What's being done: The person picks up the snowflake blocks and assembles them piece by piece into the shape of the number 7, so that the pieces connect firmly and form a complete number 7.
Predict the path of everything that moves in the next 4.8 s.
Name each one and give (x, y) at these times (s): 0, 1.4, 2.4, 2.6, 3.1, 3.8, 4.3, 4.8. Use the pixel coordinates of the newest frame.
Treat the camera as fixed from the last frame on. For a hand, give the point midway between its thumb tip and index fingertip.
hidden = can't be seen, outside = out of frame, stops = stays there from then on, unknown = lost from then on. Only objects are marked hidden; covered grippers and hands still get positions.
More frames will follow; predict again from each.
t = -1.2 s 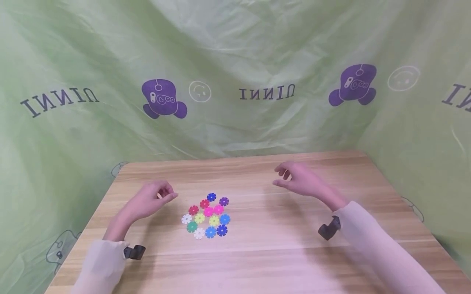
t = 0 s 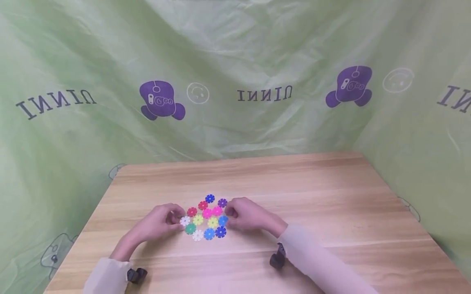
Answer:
white snowflake block: (185, 220) (186, 221) (197, 209) (205, 207) (220, 202) (229, 200) stops
light blue snowflake block: (223, 220) (222, 219) (226, 209) (228, 203) (231, 198) (236, 197) stops
left hand: (183, 225) (184, 225) (193, 211) (201, 208) (218, 203) (228, 201) stops
right hand: (225, 222) (224, 224) (228, 211) (230, 206) (234, 200) (239, 200) stops

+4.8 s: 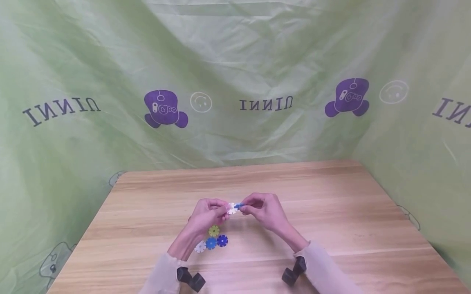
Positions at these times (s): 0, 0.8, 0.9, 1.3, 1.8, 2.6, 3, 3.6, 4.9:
white snowflake block: (232, 208) (231, 210) (230, 210) (234, 208) (244, 204) (248, 204) (249, 201) (248, 204) (242, 203)
light blue snowflake block: (238, 206) (237, 208) (236, 208) (241, 206) (251, 202) (256, 202) (257, 199) (255, 201) (250, 201)
red snowflake block: hidden hidden hidden hidden hidden (194, 220) (194, 220) (195, 215) (226, 204)
left hand: (231, 209) (229, 210) (228, 211) (222, 213) (199, 218) (192, 224) (192, 224) (191, 220) (224, 207)
right hand: (241, 210) (239, 211) (239, 211) (244, 209) (253, 207) (258, 206) (260, 204) (259, 205) (252, 204)

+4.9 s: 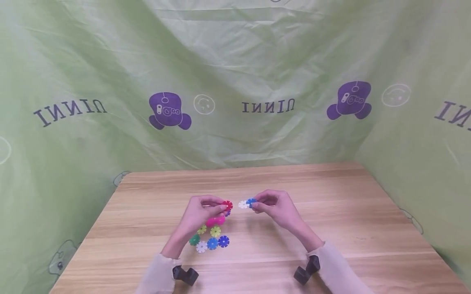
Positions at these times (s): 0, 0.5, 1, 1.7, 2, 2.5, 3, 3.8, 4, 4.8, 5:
light blue snowflake block: (251, 202) (248, 204) (247, 205) (243, 208) (243, 206) (247, 203) (250, 201) stops
green snowflake block: (194, 240) (194, 240) (194, 240) (194, 240) (194, 240) (194, 240) (194, 240) (195, 239) (195, 242) (211, 220) (217, 215)
left hand: (226, 208) (231, 210) (229, 209) (226, 211) (226, 210) (221, 209) (206, 225) (194, 243) (194, 246) (209, 221) (214, 217)
right hand: (253, 205) (250, 207) (249, 207) (245, 210) (244, 209) (249, 205) (253, 203) stops

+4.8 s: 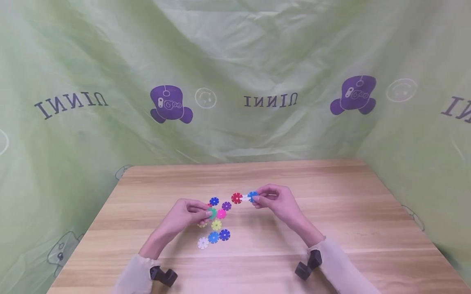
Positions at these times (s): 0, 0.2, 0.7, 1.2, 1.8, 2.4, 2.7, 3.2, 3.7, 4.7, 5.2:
green snowflake block: (212, 214) (217, 208) (224, 202) (227, 201) (228, 202) (227, 202) (228, 201) (229, 199) (232, 198) stops
left hand: (210, 215) (215, 211) (222, 204) (226, 203) (228, 203) (227, 203) (226, 202) (214, 206) (207, 215) (202, 225) (201, 226)

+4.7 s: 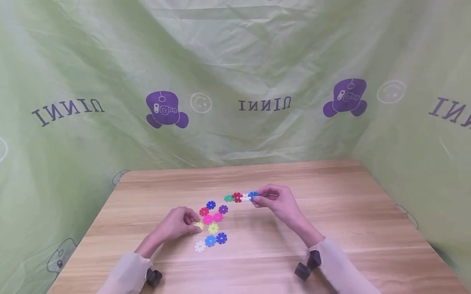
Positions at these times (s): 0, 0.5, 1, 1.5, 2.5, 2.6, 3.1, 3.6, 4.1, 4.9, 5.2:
yellow snowflake block: (199, 225) (199, 225) (209, 211) (220, 201) (221, 201) (221, 201) (219, 203) (221, 204) (221, 203) (219, 204) (218, 200)
left hand: (199, 228) (198, 229) (206, 211) (216, 202) (218, 202) (218, 203) (217, 205) (220, 207) (220, 205) stops

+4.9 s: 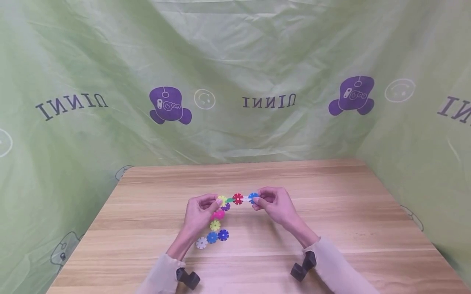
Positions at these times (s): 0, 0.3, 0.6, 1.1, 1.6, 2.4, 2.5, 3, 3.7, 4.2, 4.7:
light blue snowflake block: (253, 198) (252, 201) (250, 201) (251, 202) (254, 198) (253, 198) (252, 199) (248, 199) (244, 199) stops
red snowflake block: (238, 198) (236, 199) (235, 199) (237, 197) (241, 191) (242, 188) (241, 189) stops
green snowflake block: (230, 200) (229, 198) (227, 198) (230, 194) (234, 187) (236, 185) stops
yellow snowflake block: (222, 201) (221, 198) (219, 197) (223, 192) (227, 185) (230, 181) (229, 181) (231, 175) (228, 176) (231, 178) (232, 177)
red snowflake block: hidden hidden hidden (206, 209) (206, 208) (204, 207) (204, 205) (226, 202) (235, 202) stops
left hand: (221, 202) (220, 199) (218, 197) (209, 198) (205, 209) (204, 210) (205, 208) (225, 206) (233, 208) stops
right hand: (254, 200) (253, 203) (251, 203) (253, 203) (256, 198) (255, 198) (255, 198) (251, 200) (246, 200) stops

